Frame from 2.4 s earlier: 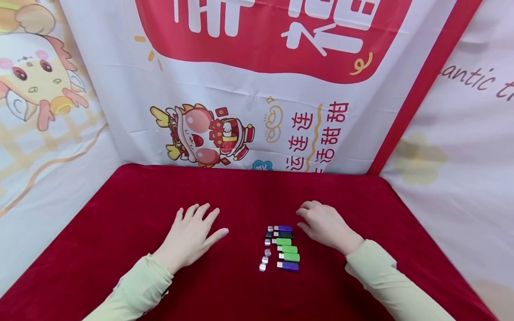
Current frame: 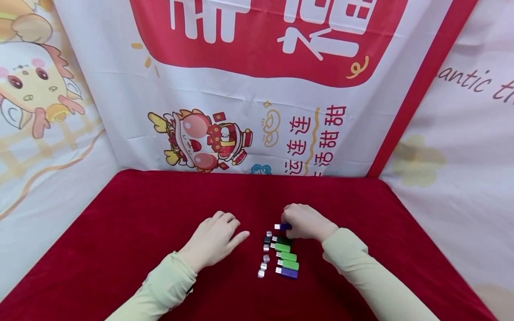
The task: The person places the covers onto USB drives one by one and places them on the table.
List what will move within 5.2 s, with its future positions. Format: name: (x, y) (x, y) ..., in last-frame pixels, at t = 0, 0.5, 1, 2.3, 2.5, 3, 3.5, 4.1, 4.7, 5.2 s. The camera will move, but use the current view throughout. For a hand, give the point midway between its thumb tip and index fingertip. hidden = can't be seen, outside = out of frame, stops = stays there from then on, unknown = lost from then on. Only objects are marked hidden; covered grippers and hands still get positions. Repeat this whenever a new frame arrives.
purple USB drive: (284, 226) (290, 223) stops
left hand: (240, 230) (250, 226) (256, 226) (265, 232) (266, 233) (267, 234) (267, 233) (266, 233) (266, 232) (258, 227)

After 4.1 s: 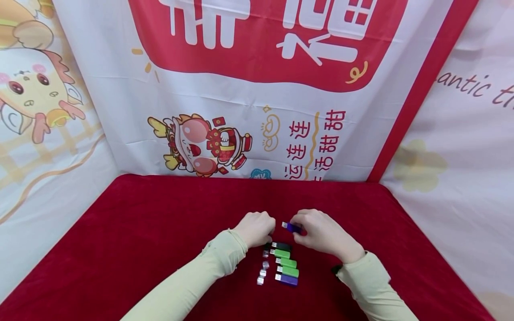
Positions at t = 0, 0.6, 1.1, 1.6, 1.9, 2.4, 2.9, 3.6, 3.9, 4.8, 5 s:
purple USB drive: (292, 227) (292, 228) (292, 227) (288, 224) (282, 223) (278, 226) (274, 227) (270, 232) stops
clear USB cap: hidden hidden hidden (249, 226) (248, 228) (246, 227) (251, 228) (257, 232) stops
left hand: (265, 237) (265, 236) (257, 231) (250, 229) (250, 232) (248, 230) (252, 232) (252, 237) stops
right hand: (289, 231) (289, 232) (288, 231) (284, 227) (278, 227) (275, 229) (271, 231) (267, 236) stops

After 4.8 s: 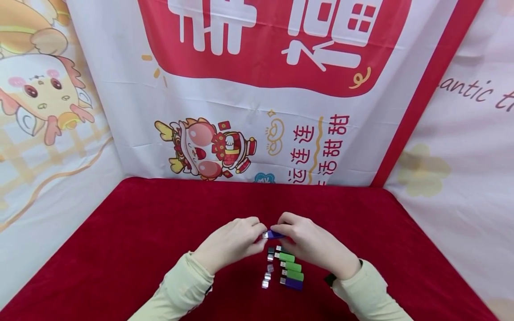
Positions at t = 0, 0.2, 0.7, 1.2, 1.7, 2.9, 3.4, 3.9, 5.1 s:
purple USB drive: (275, 235) (275, 234) (273, 232) (274, 232) (274, 233) (272, 233) (272, 238) (273, 236) (286, 237)
clear USB cap: (265, 235) (265, 235) (265, 232) (265, 232) (265, 233) (263, 233) (264, 238) (264, 236) (279, 238)
right hand: (271, 238) (271, 238) (271, 236) (271, 237) (271, 237) (269, 237) (269, 242) (271, 242) (283, 239)

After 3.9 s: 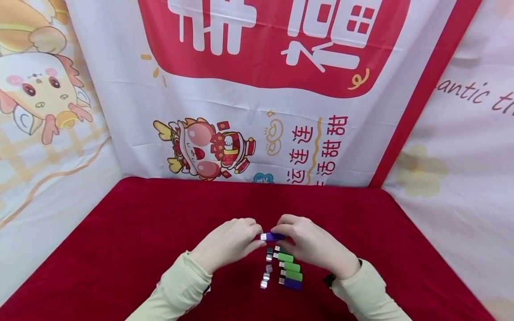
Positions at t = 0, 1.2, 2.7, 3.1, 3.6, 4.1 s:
purple USB drive: (272, 236) (284, 237) stops
clear USB cap: (263, 236) (277, 238) stops
right hand: (270, 241) (282, 239) (284, 247) stops

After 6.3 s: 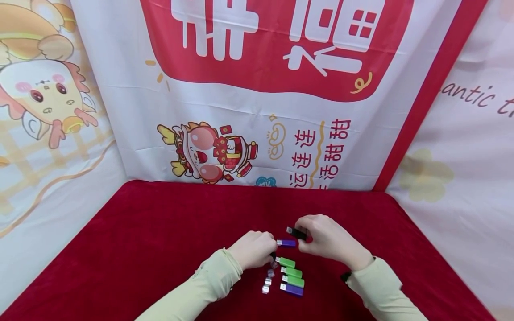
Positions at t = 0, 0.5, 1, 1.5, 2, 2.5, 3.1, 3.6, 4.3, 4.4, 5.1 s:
black USB drive: (297, 233) (296, 233) (294, 233) (283, 230) (277, 230) (275, 231) (274, 233) (270, 236) (270, 238) stops
black USB cap: (273, 255) (272, 255) (264, 240) (253, 228) (252, 227) (252, 230) (253, 232) (254, 234) (255, 237) (254, 237) (257, 241)
left hand: (265, 256) (264, 253) (259, 245) (249, 232) (247, 230) (247, 233) (248, 235) (249, 237) (249, 241) stops
right hand: (294, 237) (293, 238) (290, 238) (281, 235) (275, 233) (273, 233) (273, 236) (269, 238) (268, 241) (268, 242) (269, 245)

